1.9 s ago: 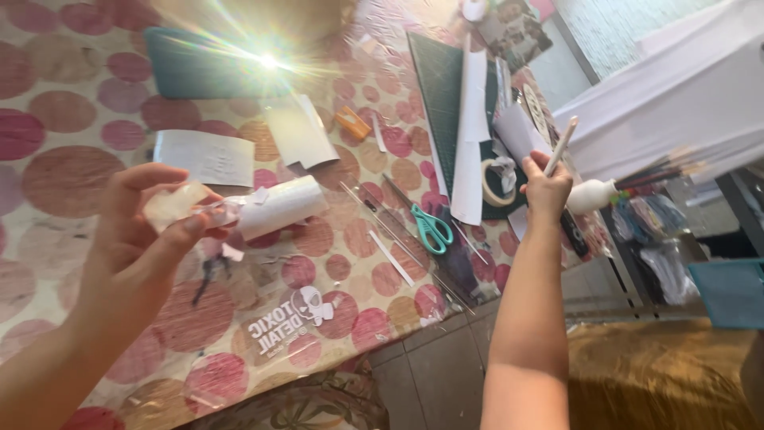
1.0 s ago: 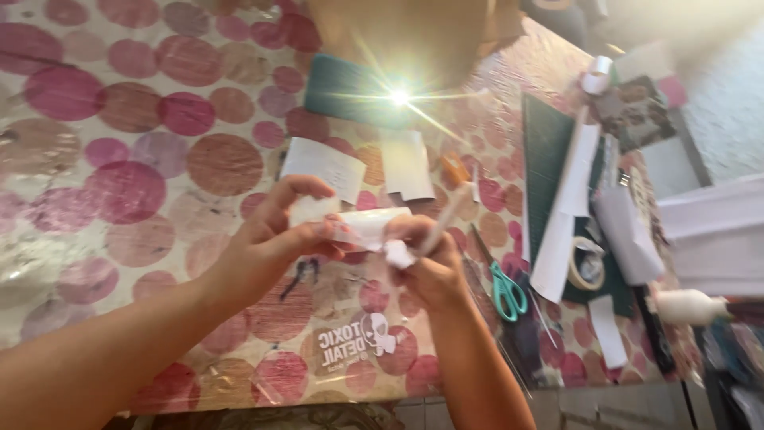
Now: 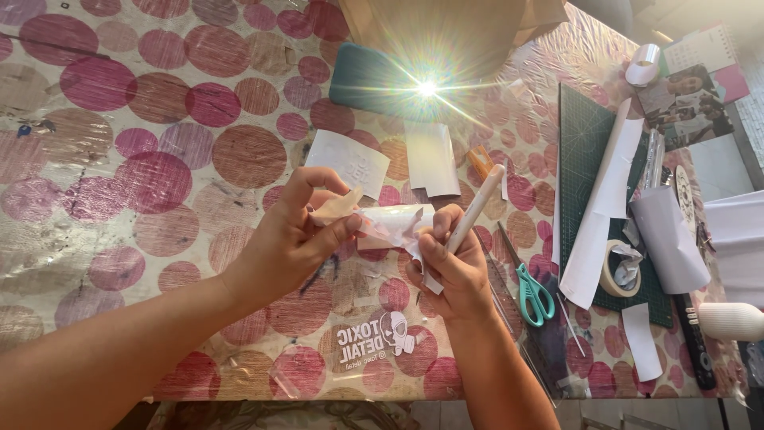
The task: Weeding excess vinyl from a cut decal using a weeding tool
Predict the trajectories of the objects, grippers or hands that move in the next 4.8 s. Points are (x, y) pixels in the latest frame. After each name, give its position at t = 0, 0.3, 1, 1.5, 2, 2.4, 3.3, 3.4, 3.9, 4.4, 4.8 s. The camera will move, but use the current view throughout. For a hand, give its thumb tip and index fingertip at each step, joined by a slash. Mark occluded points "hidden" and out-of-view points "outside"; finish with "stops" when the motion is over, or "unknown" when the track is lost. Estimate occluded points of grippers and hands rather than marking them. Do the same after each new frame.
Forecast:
white weeding tool with hooked tip: (473, 213) (489, 205) (446, 264) (407, 299) (425, 288) (444, 253) (431, 291) (436, 308) (422, 335) (469, 297) (486, 254)
tangled white vinyl scrap: (384, 232) (390, 231) (395, 235) (377, 263) (373, 270) (367, 263) (371, 270) (371, 266) (365, 239) (367, 260) (389, 265)
left hand: (354, 225)/(340, 196) (362, 237)/(350, 203) (365, 259)/(377, 212) (364, 269)/(386, 250) (366, 270)/(363, 278) (359, 257)/(371, 264) (373, 262)/(364, 261) (368, 251)/(361, 258) (346, 203)/(351, 223) (359, 235)/(349, 241) (379, 277)/(387, 261)
right hand: (424, 237)/(440, 236) (438, 230)/(457, 234) (413, 248)/(433, 247) (381, 280)/(406, 268) (379, 282)/(405, 261) (383, 259)/(388, 247) (384, 263)/(380, 258) (386, 269)/(382, 263) (385, 267)/(380, 270) (394, 271)/(406, 267) (409, 257)/(425, 248)

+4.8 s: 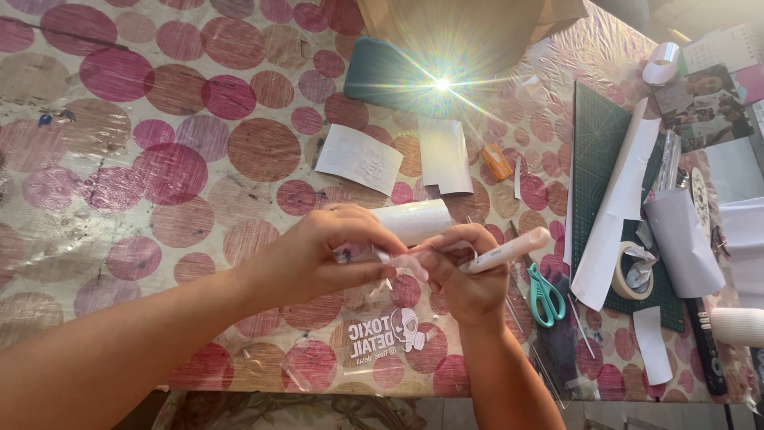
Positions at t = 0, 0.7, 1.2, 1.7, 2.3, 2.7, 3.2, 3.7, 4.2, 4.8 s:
white weeding tool with hooked tip: (501, 253) (524, 219) (520, 214) (520, 213) (519, 212) (514, 214) (506, 222) (501, 224) (498, 224) (461, 244)
tangled white vinyl scrap: (403, 263) (405, 236) (405, 226) (403, 222) (403, 223) (404, 233) (387, 234) (397, 225) (382, 217) (365, 205)
scrap of beige masking tape: hidden hidden hidden hidden hidden hidden hidden hidden (379, 272) (394, 263)
left hand: (394, 274)/(403, 259) (377, 222)/(384, 237) (367, 207)/(375, 221) (354, 201)/(368, 203) (382, 250)/(387, 224) (378, 259)/(377, 251) (365, 185)/(378, 200) (376, 218)/(383, 235) (359, 197)/(377, 191) (372, 240)/(378, 182)
right hand: (423, 255)/(439, 246) (463, 227)/(456, 219) (471, 225)/(454, 214) (475, 218)/(460, 207) (475, 219)/(461, 209) (470, 223)/(452, 214) (467, 234)/(436, 215) (461, 233)/(431, 210) (448, 237)/(442, 204) (401, 270)/(413, 232)

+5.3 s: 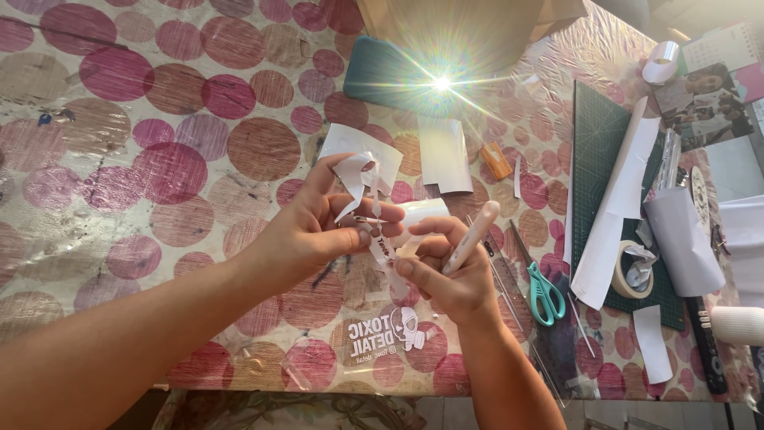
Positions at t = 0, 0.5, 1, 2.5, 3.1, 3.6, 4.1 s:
white weeding tool with hooked tip: (470, 239) (485, 240) (492, 229) (499, 227) (456, 249) (497, 233) (489, 234)
tangled white vinyl scrap: (365, 201) (364, 198) (360, 196) (359, 199) (369, 231) (364, 228) (356, 214)
scrap of beige masking tape: (407, 253) (427, 245) (430, 245) (424, 237) (399, 251) (436, 238) (425, 232)
left hand: (368, 231)/(372, 169) (378, 243)/(366, 162) (377, 239)/(361, 167) (386, 258)/(363, 171) (388, 273)/(378, 208) (384, 267)/(370, 204) (381, 252)/(363, 188)
right hand: (403, 264)/(416, 235) (415, 263)/(433, 232) (416, 267)/(436, 231) (430, 264)/(429, 234) (404, 259)/(406, 268) (438, 235)/(436, 248) (432, 236)/(423, 235)

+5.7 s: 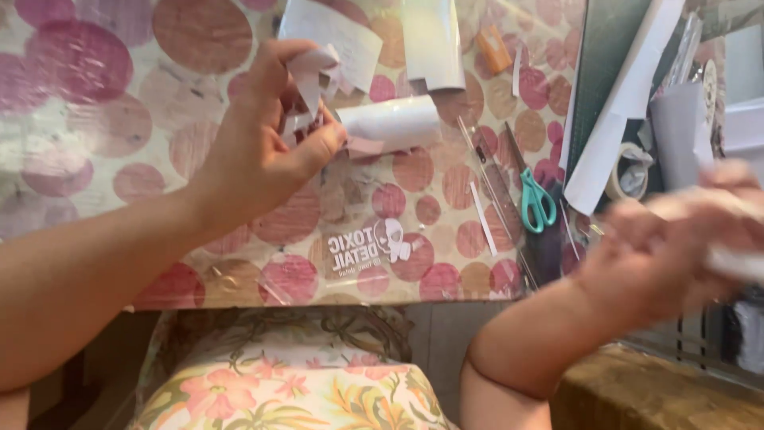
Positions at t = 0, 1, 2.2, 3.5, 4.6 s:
white weeding tool with hooked tip: (734, 260) (659, 324) (483, 100) (479, 132) (501, 130)
tangled white vinyl scrap: (308, 90) (287, 114) (277, 66) (309, 54) (346, 84)
left hand: (338, 133)/(326, 67) (339, 145)/(323, 77) (329, 114)/(316, 50) (311, 89)/(342, 53) (314, 115)/(365, 67)
right hand: (693, 198)/(725, 203) (629, 299)/(625, 299) (468, 101)/(426, 86) (480, 138)/(421, 114) (515, 135)/(466, 131)

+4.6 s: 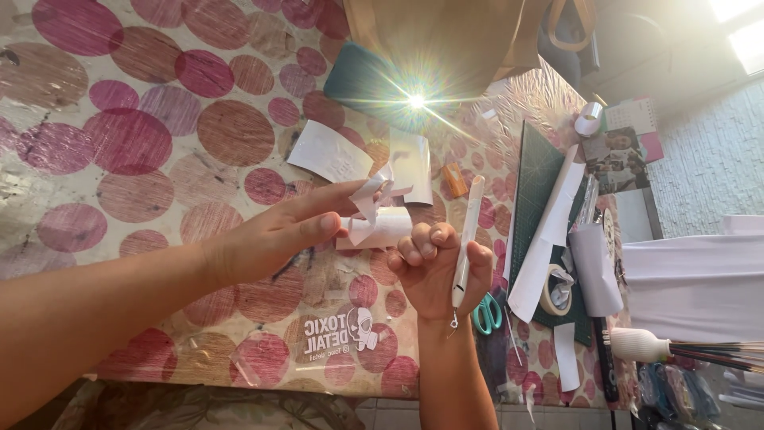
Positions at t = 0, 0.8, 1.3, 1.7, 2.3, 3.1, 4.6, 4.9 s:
white weeding tool with hooked tip: (467, 242) (467, 241) (467, 240) (458, 245) (440, 251) (438, 263) (450, 252) (454, 256)
tangled white vinyl scrap: (375, 201) (301, 218) (282, 175) stops
left hand: (336, 213)/(374, 183) (292, 210)/(293, 209) (299, 212)/(302, 140) (359, 252)/(365, 241) (360, 250)/(358, 238) (347, 236)/(345, 230) (351, 238)/(368, 231) (350, 236)/(370, 228)
right hand: (477, 248)/(441, 239) (476, 246)/(443, 240) (476, 243)/(443, 233) (459, 246)/(432, 246) (441, 254)/(405, 245) (436, 270)/(393, 248) (454, 250)/(421, 238) (475, 251)/(427, 247)

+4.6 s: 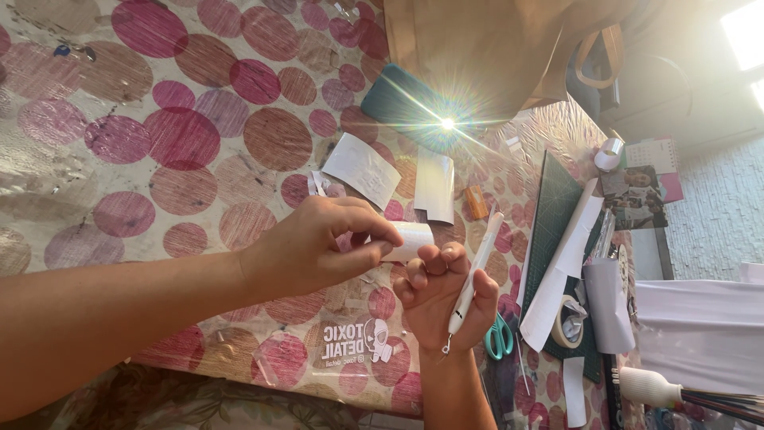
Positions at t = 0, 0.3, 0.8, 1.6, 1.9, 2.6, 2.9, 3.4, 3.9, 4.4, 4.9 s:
white weeding tool with hooked tip: (475, 274) (480, 278) (483, 283) (482, 278) (483, 278) (468, 270) (469, 278) (467, 278) (489, 292) stops
left hand: (384, 251)/(401, 246) (382, 250)/(402, 243) (388, 236)/(405, 234) (388, 236)/(406, 235) (392, 239)/(414, 228) (386, 252)/(408, 191) (384, 265)/(414, 214) (387, 262)/(416, 243) (390, 248)/(412, 237) (389, 237)/(404, 239) (377, 229)/(388, 237)
right hand: (479, 272)/(449, 258) (501, 275)/(454, 267) (474, 276)/(464, 253) (472, 270)/(455, 253) (476, 270)/(451, 258) (457, 263)/(431, 263) (446, 265)/(427, 271) (441, 265)/(421, 269) (469, 271)/(465, 258) (461, 273)/(462, 258) (458, 271)/(454, 256)

